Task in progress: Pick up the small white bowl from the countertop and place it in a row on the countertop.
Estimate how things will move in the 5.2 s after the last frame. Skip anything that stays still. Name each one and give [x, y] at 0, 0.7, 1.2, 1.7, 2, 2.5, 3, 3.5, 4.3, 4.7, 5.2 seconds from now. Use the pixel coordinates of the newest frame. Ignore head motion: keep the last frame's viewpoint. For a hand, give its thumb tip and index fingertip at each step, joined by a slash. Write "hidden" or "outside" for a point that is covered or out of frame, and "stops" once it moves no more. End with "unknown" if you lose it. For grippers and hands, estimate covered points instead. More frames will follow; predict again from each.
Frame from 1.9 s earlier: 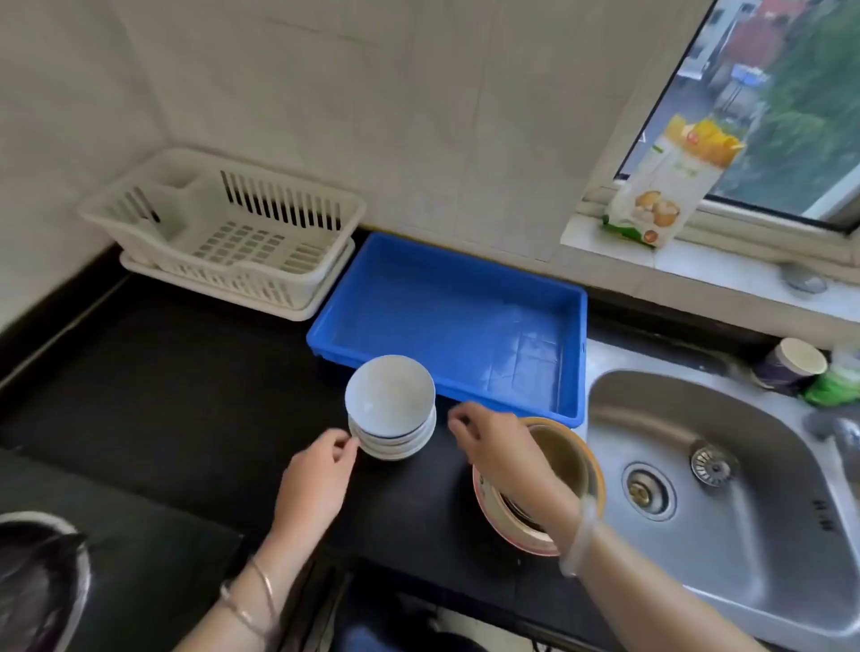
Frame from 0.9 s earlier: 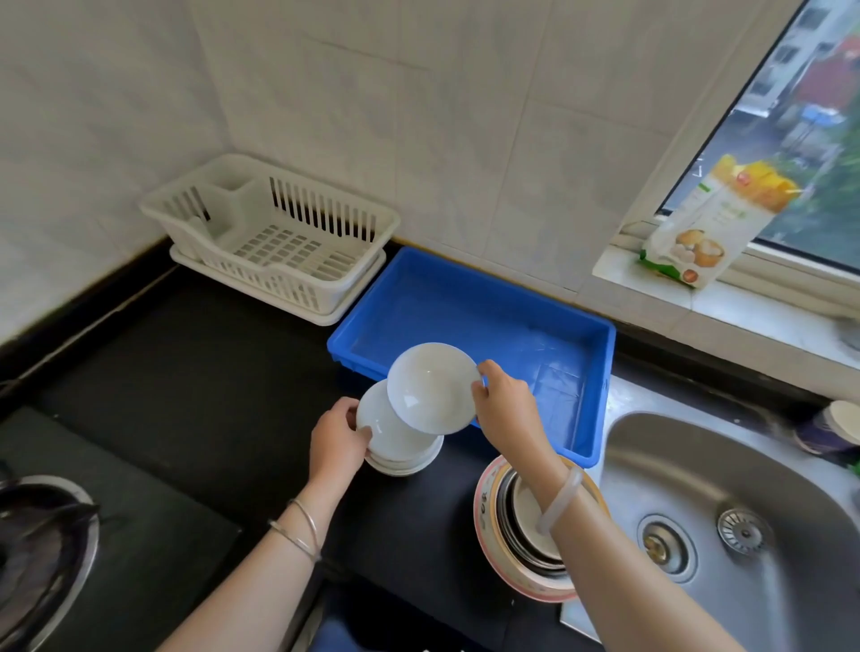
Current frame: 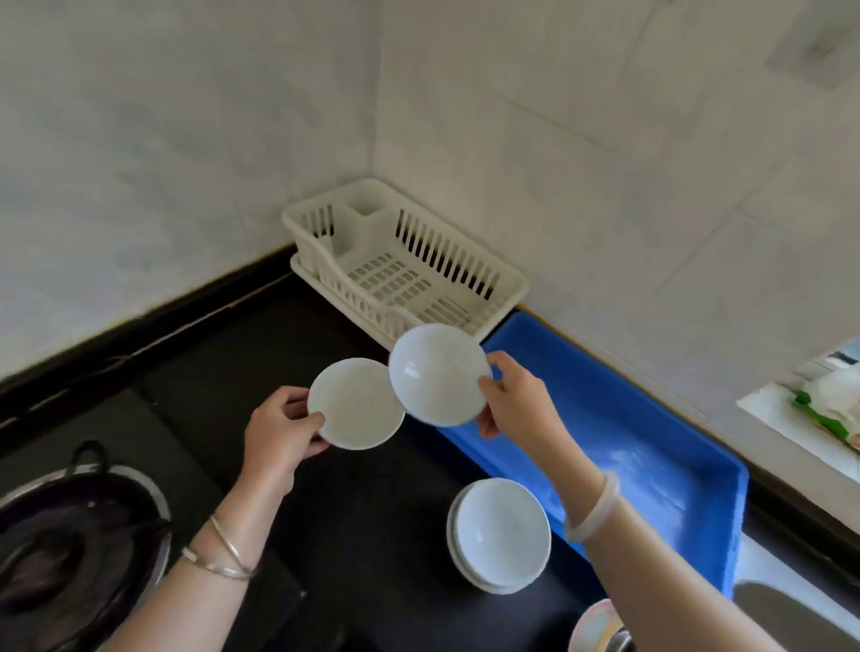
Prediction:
small white bowl: [439, 375] [300, 319] [286, 319] [283, 317] [272, 303] [264, 292] stops
small white bowl: [356, 403] [221, 348] [210, 349] [210, 350] [206, 337] [198, 323] stops
small white bowl: [501, 532] [501, 532] [501, 532] [501, 532] [501, 532] [501, 532] [501, 532] [501, 532] [509, 522] [550, 515] [518, 448]
small white bowl: hidden hidden hidden hidden hidden hidden hidden hidden [462, 530] [488, 531] [445, 465]
left hand: [321, 413]/[315, 392] [201, 371]/[184, 360] [193, 373]/[175, 363] [198, 378]/[187, 379] [195, 362]/[185, 362] [191, 347]/[179, 349] [212, 357]/[199, 355] [379, 451]/[382, 437] [463, 508]/[453, 494] [463, 512]/[459, 492] [408, 453]/[410, 437]
right hand: [489, 380]/[472, 365] [328, 329]/[329, 317] [312, 328]/[313, 318] [305, 329]/[315, 321] [293, 316]/[303, 310] [285, 305]/[294, 301] [293, 296]/[299, 297] [433, 422]/[427, 419] [570, 522]/[565, 517] [604, 520]/[600, 513] [568, 456]/[551, 439]

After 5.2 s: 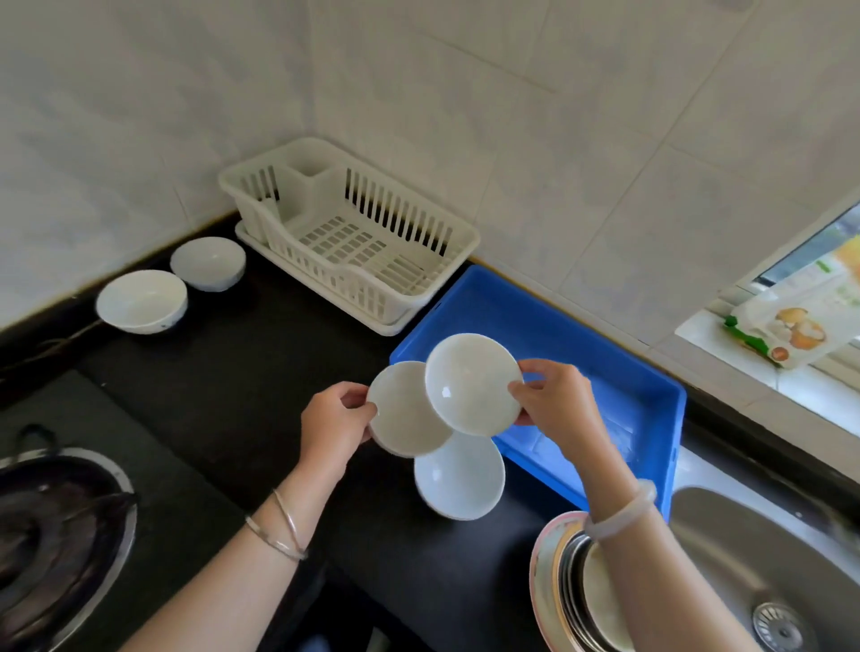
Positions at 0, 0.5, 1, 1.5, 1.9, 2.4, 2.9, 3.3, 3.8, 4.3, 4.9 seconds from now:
small white bowl: [474, 384] [302, 322] [270, 309] [268, 309] [263, 303] [260, 300] stops
small white bowl: [407, 409] [229, 364] [191, 346] stops
small white bowl: [460, 476] [460, 476] [460, 476] [460, 476] [460, 476] [460, 476] [460, 476] [460, 476] [454, 466] [482, 434] [373, 350]
white bowl with blue marking: hidden hidden hidden hidden hidden hidden hidden hidden hidden [450, 478] [296, 413]
left hand: [370, 402]/[370, 386] [191, 377]/[182, 368] [157, 366]/[147, 358] [164, 367]/[155, 368] [172, 369]/[163, 372] [170, 371]/[161, 372] [246, 394]/[243, 388] [397, 455]/[391, 435] [419, 477]/[410, 454] [422, 474]/[415, 452] [255, 434]/[246, 422]
right hand: [520, 386]/[503, 371] [334, 322]/[331, 312] [297, 314]/[302, 305] [292, 313]/[298, 311] [285, 310]/[294, 310] [281, 302]/[291, 306] [333, 327]/[329, 329] [484, 440]/[484, 419] [513, 466]/[511, 467] [537, 437]/[527, 434] [406, 358]/[408, 351]

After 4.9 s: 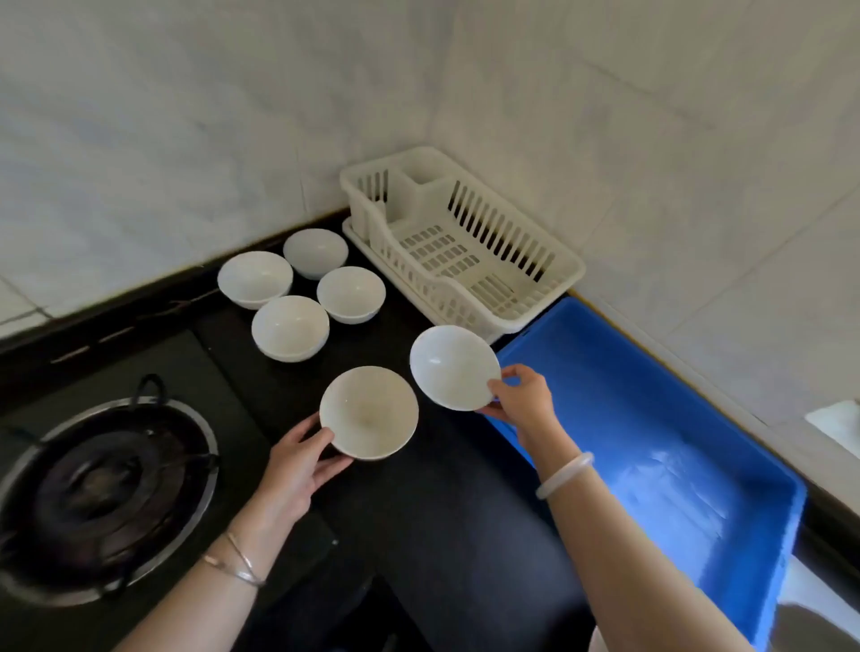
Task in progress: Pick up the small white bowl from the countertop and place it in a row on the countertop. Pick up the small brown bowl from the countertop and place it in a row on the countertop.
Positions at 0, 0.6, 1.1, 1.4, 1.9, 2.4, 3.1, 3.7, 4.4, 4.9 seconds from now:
small white bowl: [454, 367] [405, 349] [397, 340] stops
white bowl with blue marking: [368, 413] [331, 384] [333, 383] [331, 383] stops
small brown bowl: outside outside outside outside outside outside outside outside [562, 487] [439, 408]
small brown bowl: hidden hidden hidden hidden hidden hidden outside outside [464, 490] [380, 455]
left hand: [333, 427]/[325, 413] [301, 401]/[290, 392] [305, 403]/[295, 399] [302, 407]/[296, 401] [444, 487]/[448, 476] outside/[660, 627] outside/[653, 627] [674, 646]/outside [425, 477]/[426, 481] [343, 458]/[339, 449]
right hand: [490, 384]/[494, 377] [432, 363]/[434, 357] [424, 355]/[428, 351] [423, 352]/[427, 352] [528, 446]/[515, 446] outside outside outside [593, 499]/[590, 494] [467, 426]/[465, 417]

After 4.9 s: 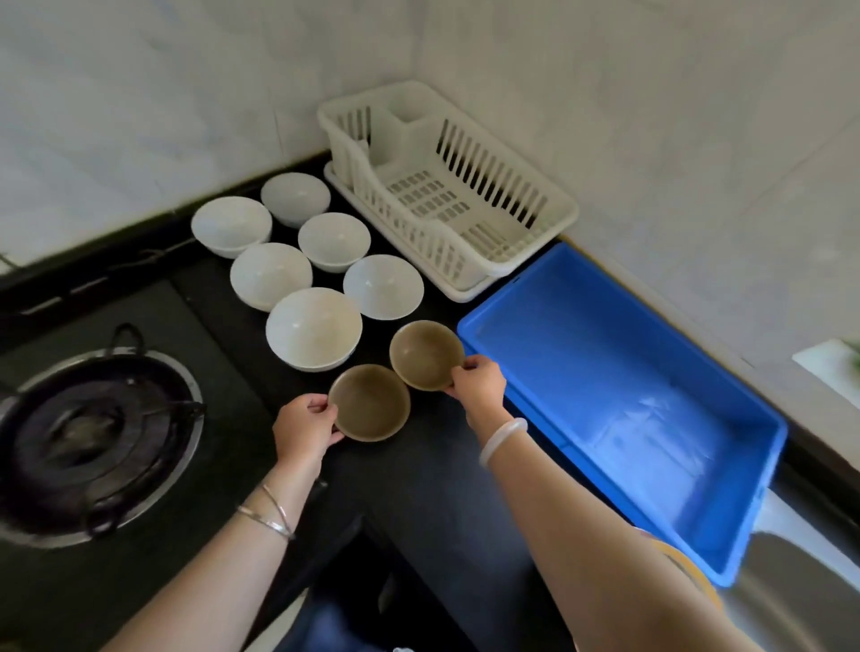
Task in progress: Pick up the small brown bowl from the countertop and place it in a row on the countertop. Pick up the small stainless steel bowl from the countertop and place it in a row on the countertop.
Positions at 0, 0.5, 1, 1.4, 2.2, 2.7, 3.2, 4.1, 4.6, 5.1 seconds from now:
small stainless steel bowl: [673, 650] [673, 650] [673, 650] [673, 650] [673, 650] outside outside [532, 444] [477, 411] [469, 403]
small stainless steel bowl: hidden hidden hidden hidden hidden [640, 631] [656, 629] [450, 488] [418, 472] [406, 468]
left hand: [331, 404]/[327, 396] [321, 397]/[322, 391] [324, 400]/[318, 386] [410, 426]/[412, 409] [629, 587]/[631, 554] [637, 580]/[638, 568] [644, 585]/[654, 579] [408, 474]/[409, 464] [377, 460]/[379, 452] [363, 455]/[363, 448]
right hand: [456, 373]/[454, 364] [448, 362]/[450, 353] [453, 362]/[458, 356] [540, 421]/[526, 422] [721, 640]/[723, 645] outside outside [564, 458]/[559, 450] [501, 428]/[506, 422] [494, 418]/[500, 414]

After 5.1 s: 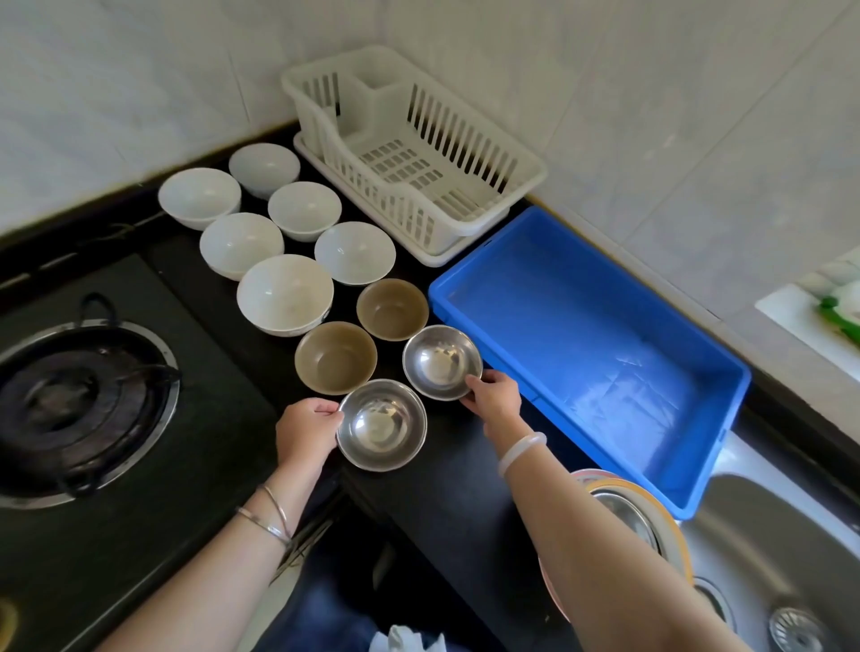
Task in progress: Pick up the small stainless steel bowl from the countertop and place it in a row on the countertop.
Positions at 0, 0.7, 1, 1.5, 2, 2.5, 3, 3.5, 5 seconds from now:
small stainless steel bowl: [625, 524] [625, 524] [625, 524] [625, 524] [656, 575] [697, 597] [727, 596] [658, 478] [497, 422]
wider stainless steel bowl: hidden hidden hidden hidden [585, 551] [608, 552] [626, 553] [562, 517] [448, 504]
left hand: [338, 413]/[338, 407] [366, 406]/[366, 395] [510, 453]/[510, 441] [584, 521]/[590, 488] [581, 520]/[586, 482] [592, 519]/[598, 489] [613, 498]/[613, 497] [515, 472]/[520, 468] [405, 489]/[406, 492]
right hand: [467, 376]/[474, 373] [522, 400]/[512, 392] [647, 525]/[652, 514] [653, 572]/[678, 562] [695, 589]/[690, 578] [733, 622]/[718, 607] [760, 622]/[743, 620] [694, 492]/[683, 494] [529, 442]/[528, 442]

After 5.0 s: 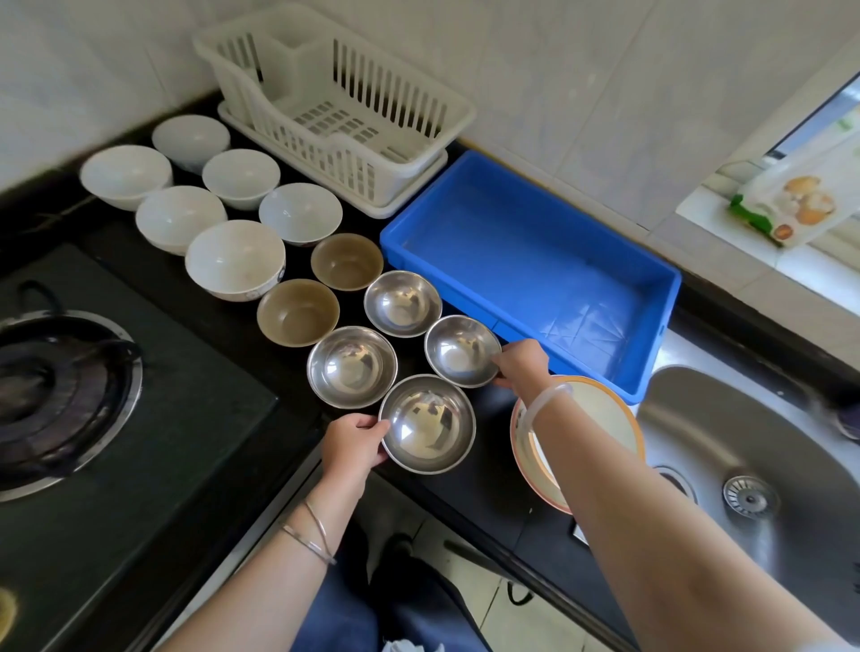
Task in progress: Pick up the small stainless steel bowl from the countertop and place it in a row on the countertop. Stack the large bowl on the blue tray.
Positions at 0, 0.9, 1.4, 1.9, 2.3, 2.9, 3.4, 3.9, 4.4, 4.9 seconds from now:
large orange-rimmed bowl: [585, 437] [585, 437] [578, 437] [559, 439] [603, 446] [663, 562] [641, 562] [636, 575] stops
large pink-rimmed elephant bowl: [567, 453] [567, 453] [567, 453] [567, 453] [567, 453] [567, 453] [567, 453] [567, 453] [568, 441] [585, 316]
left hand: [385, 421]/[385, 421] [410, 374]/[411, 365] [538, 409]/[528, 407] [533, 389]/[533, 392] [580, 386]/[583, 397] [652, 499]/[652, 503] [645, 506]/[642, 503] [587, 423]/[596, 398] [506, 398]/[530, 382] [533, 270]/[533, 275]
right hand: [494, 363]/[494, 365] [562, 357]/[552, 347] [640, 463]/[629, 463] [608, 473]/[612, 472] [660, 508]/[653, 506] [739, 651]/[724, 642] [719, 633]/[716, 628] [677, 478]/[676, 464] [620, 445]/[609, 440] [627, 349]/[630, 338]

